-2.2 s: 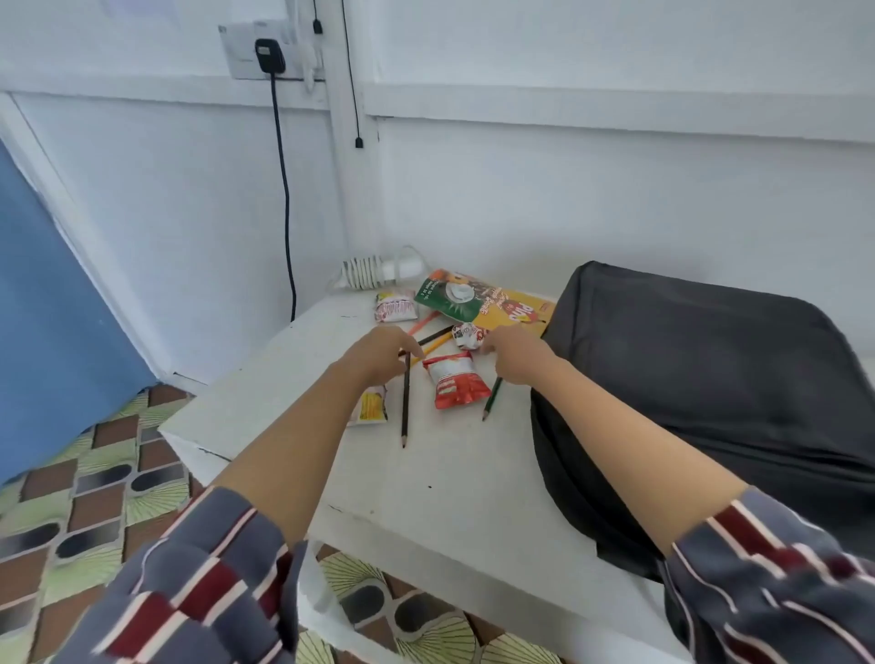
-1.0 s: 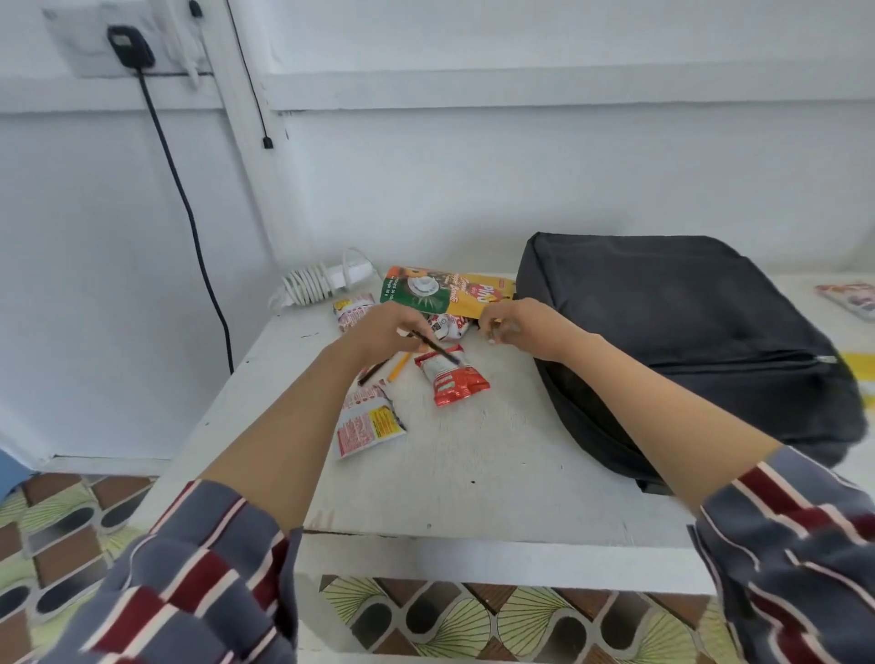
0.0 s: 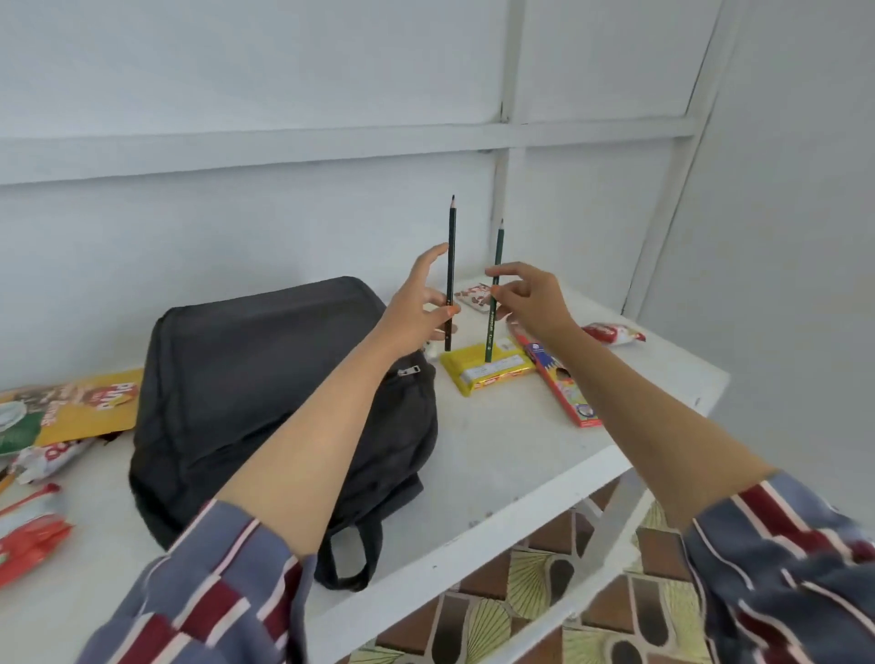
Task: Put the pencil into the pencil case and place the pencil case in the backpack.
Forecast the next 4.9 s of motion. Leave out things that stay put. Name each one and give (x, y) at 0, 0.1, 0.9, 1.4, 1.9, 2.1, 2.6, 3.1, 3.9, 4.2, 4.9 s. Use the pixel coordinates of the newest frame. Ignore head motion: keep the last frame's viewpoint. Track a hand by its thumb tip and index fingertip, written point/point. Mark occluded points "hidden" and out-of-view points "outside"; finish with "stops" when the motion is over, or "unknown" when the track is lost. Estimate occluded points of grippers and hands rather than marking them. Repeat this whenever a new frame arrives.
black pencil: (450, 274) (483, 282) (518, 295) (509, 297) (511, 302) (511, 302) (513, 305) (513, 307) (526, 334) (524, 337) (525, 349)
green pencil: (495, 290) (526, 295) (545, 289) (529, 297) (530, 326) (529, 327) (532, 337) (534, 340) hidden hidden hidden
left hand: (457, 306)/(449, 245) (491, 312)/(487, 255) (527, 312)/(523, 282) (517, 311)/(512, 284) (519, 316)/(512, 290) (521, 317)/(513, 291) (522, 319)/(514, 293) (524, 320)/(514, 294) (542, 334)/(527, 317) (529, 325)/(519, 318) (522, 324)/(510, 323)
right hand: (500, 291)/(490, 276) (531, 297)/(520, 287) (547, 305)/(537, 282) (527, 307)/(518, 288) (532, 336)/(514, 307) (524, 327)/(516, 297) (534, 344)/(517, 312) (532, 341)/(518, 319) (531, 310)/(525, 328) (530, 310)/(533, 333) (528, 307)/(524, 331)

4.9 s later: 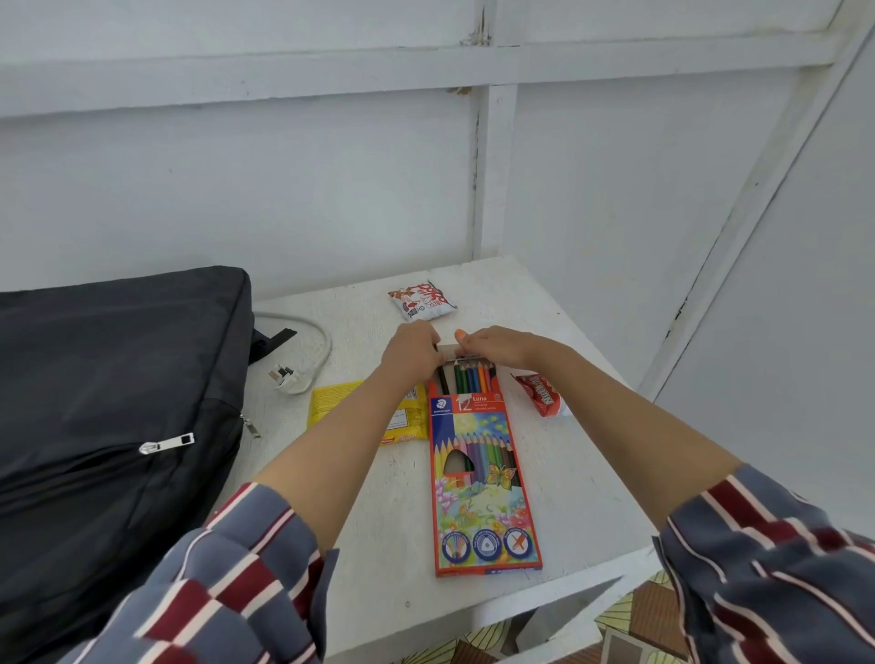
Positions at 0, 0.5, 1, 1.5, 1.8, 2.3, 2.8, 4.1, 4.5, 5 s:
left hand: (444, 354)/(433, 348) (444, 354)/(437, 347) (455, 368)/(448, 366) (346, 305)/(345, 297) (147, 317)/(160, 318) outside outside outside outside outside
right hand: (450, 333)/(454, 359) (451, 332)/(456, 357) (451, 334)/(462, 367) (401, 306)/(391, 307) (227, 320)/(220, 313) outside outside outside outside outside

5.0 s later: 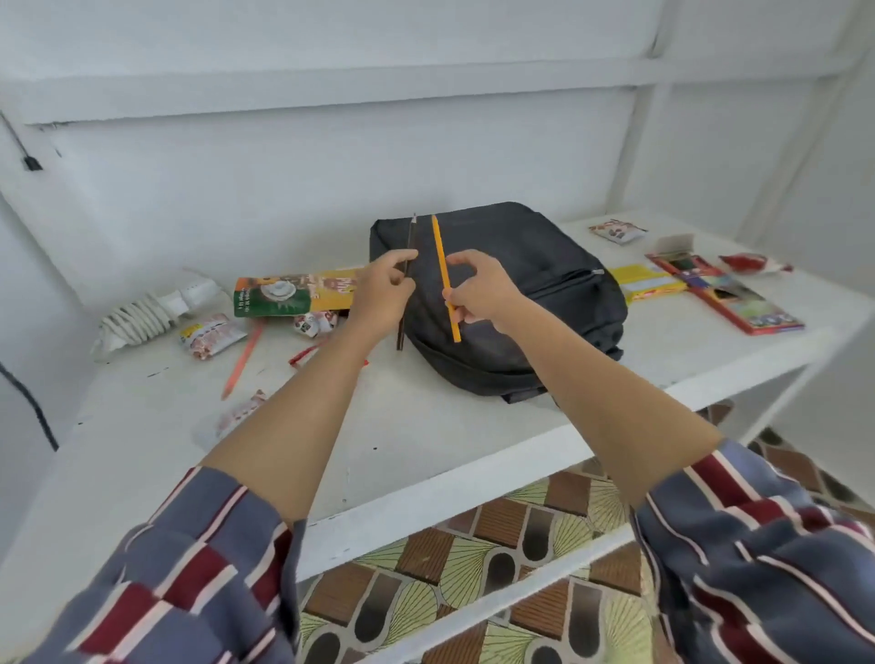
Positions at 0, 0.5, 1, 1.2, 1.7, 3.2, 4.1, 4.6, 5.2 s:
dark brown pencil: (406, 282) (567, 226) (669, 226) (674, 229) (661, 236) (651, 240) (655, 234) (661, 244) (664, 262)
yellow-orange pencil: (446, 278) (599, 228) (722, 221) (726, 219) (682, 222) (667, 259) (668, 267) (670, 274) (668, 278)
colored pencil box: (725, 292) (725, 292) (725, 292) (725, 292) (725, 292) (725, 292) (736, 304) stops
left hand: (406, 280)/(415, 251) (564, 221)/(577, 197) (669, 223)/(682, 211) (675, 225)/(681, 212) (663, 232)/(664, 223) (653, 236)/(647, 226) (656, 232)/(651, 221) (665, 242)/(657, 233) (673, 261)/(665, 255)
right hand: (448, 295)/(448, 264) (602, 248)/(587, 214) (729, 239)/(709, 223) (732, 237)/(715, 223) (688, 236)/(675, 225) (668, 267)/(651, 246) (671, 266)/(656, 252) stops

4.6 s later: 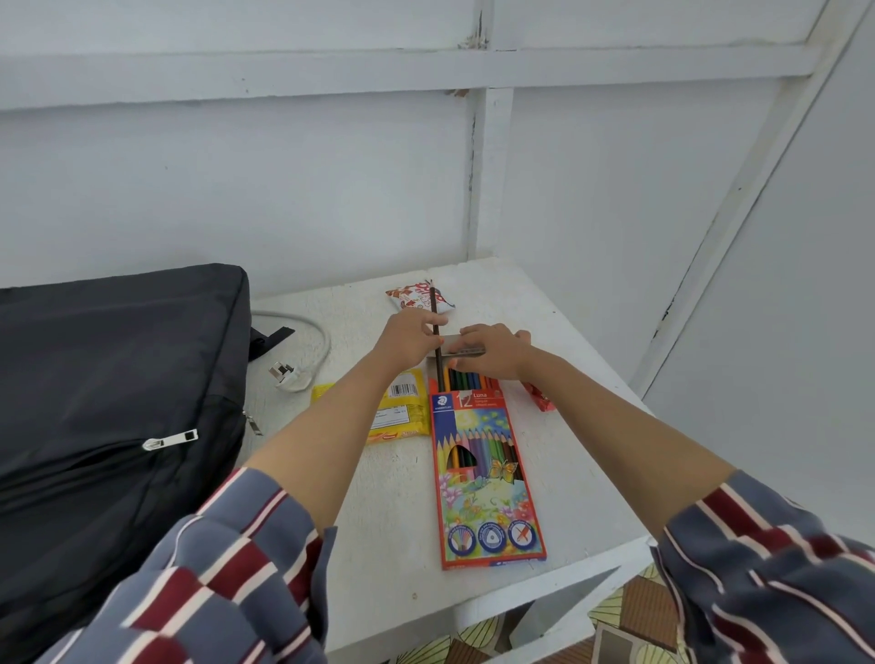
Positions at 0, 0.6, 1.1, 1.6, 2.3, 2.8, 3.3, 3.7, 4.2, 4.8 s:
dark brown pencil: (437, 338) (434, 368) (438, 374) (443, 386) hidden hidden hidden hidden hidden hidden
colored pencil box: (484, 471) (489, 474) (491, 478) (491, 478) (485, 467) (472, 455) (472, 455) (472, 455) hidden hidden
left hand: (439, 337)/(442, 318) (444, 369)/(446, 353) (445, 366)/(427, 330) (448, 367)/(437, 331) (440, 368)/(436, 356) (405, 341)/(403, 331) (173, 334)/(187, 315) outside outside outside
right hand: (447, 359)/(446, 346) (451, 367)/(439, 346) (470, 360)/(452, 345) (466, 356)/(454, 342) (475, 349)/(460, 330) (467, 334)/(453, 323) (250, 325)/(240, 309) outside outside outside

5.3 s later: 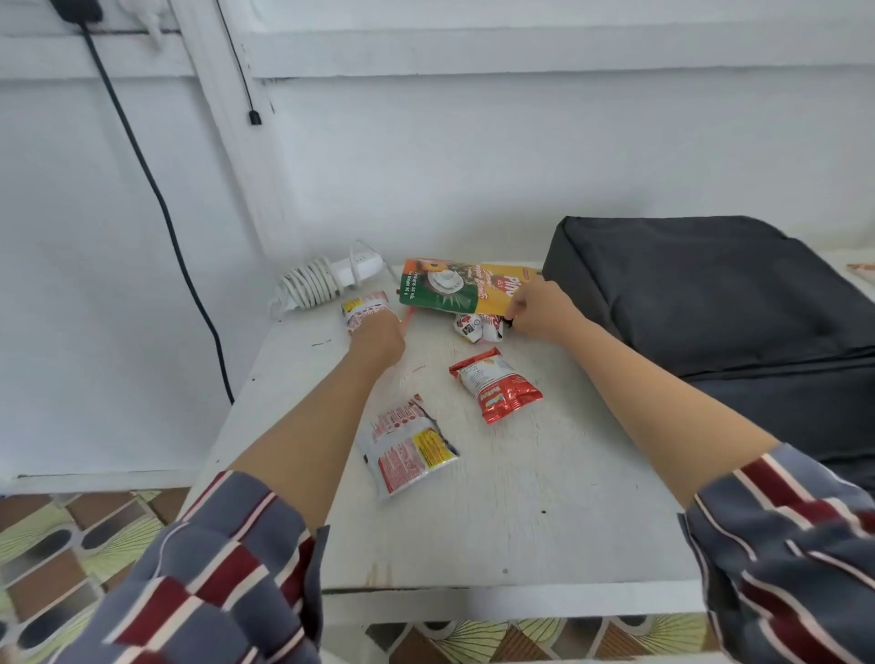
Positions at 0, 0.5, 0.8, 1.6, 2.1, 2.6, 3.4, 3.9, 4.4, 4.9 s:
salmon pink pencil: (401, 333) (387, 336) (388, 337) (357, 270) (357, 241) (360, 251) (325, 260) (348, 236) (491, 231) (772, 257)
red pencil: hidden hidden hidden hidden hidden hidden (389, 301) (394, 276) (526, 265) (805, 284)
left hand: (390, 331)/(393, 339) (382, 331)/(387, 339) (385, 330)/(388, 336) (354, 274)/(364, 282) (350, 250)/(361, 241) (351, 260)/(365, 251) (315, 272)/(330, 261) (339, 259)/(357, 239) (485, 237)/(505, 217) (773, 259)/(793, 237)
right hand: (526, 313)/(510, 316) (519, 324)/(511, 326) (517, 311)/(492, 283) (415, 259)/(409, 260) (396, 278)/(399, 274) (399, 290)/(391, 275) (364, 302)/(351, 298) (382, 237)/(370, 222) (534, 223)/(536, 186) (836, 248)/(850, 198)

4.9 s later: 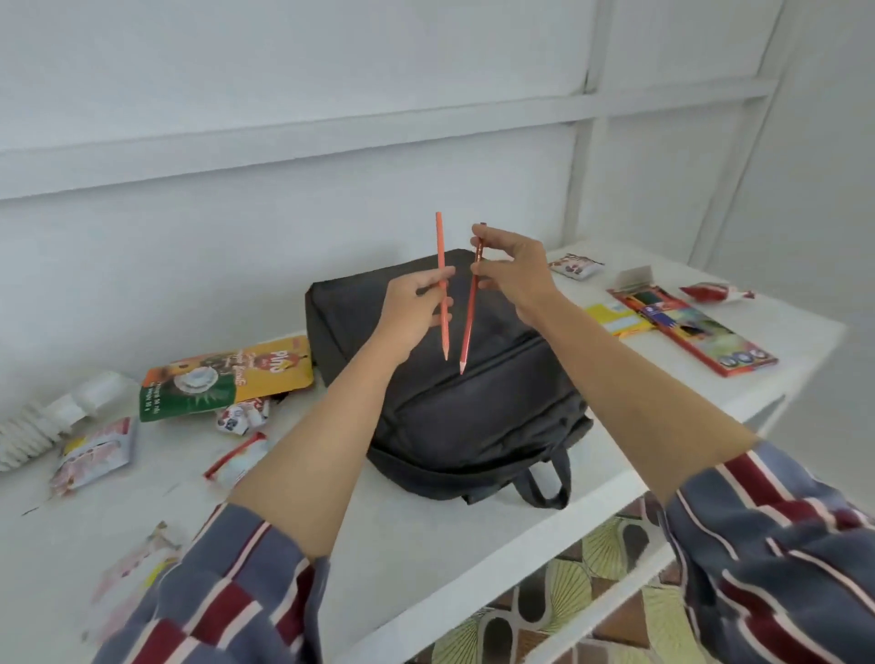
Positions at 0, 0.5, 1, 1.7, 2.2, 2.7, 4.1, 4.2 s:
salmon pink pencil: (443, 286) (602, 286) (600, 303) (601, 321) (603, 320) (608, 327) (613, 246) (619, 249)
red pencil: (472, 300) (643, 297) (639, 326) (654, 328) (651, 325) (659, 329) (646, 249) (644, 252)
left hand: (441, 288)/(451, 268) (600, 284)/(609, 273) (597, 301)/(605, 299) (592, 307)/(612, 311) (598, 317)/(608, 314) (597, 318)/(605, 318) (608, 248)/(615, 234) (615, 251)/(628, 242)
right hand: (475, 270)/(473, 233) (656, 266)/(649, 247) (636, 301)/(629, 291) (648, 306)/(628, 314) (651, 316)/(641, 321) (658, 319)/(644, 326) (647, 255)/(644, 236) (647, 256)/(639, 249)

